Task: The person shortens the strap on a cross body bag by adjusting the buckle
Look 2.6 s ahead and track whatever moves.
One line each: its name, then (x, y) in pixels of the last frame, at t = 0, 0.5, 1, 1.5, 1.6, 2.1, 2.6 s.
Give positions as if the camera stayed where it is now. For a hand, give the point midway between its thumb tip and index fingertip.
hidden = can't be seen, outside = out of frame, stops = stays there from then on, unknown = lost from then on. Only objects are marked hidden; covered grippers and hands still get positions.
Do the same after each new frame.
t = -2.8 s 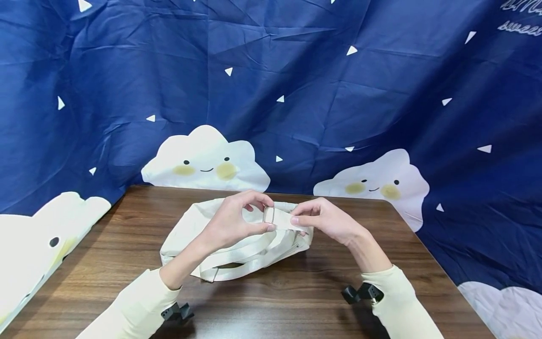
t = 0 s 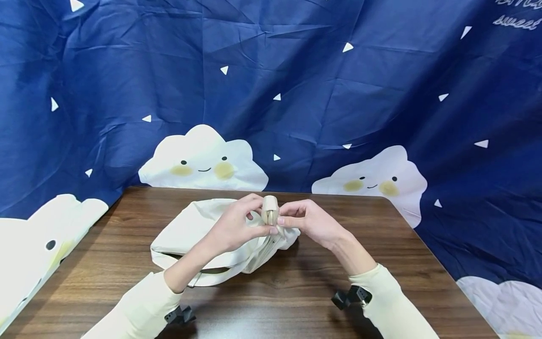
left hand: (279, 225) (281, 222) (268, 218) (262, 216) (270, 214) (283, 216) (277, 217)
right hand: (283, 222) (291, 217) (312, 199) (305, 201) (302, 203) (288, 216) (289, 215)

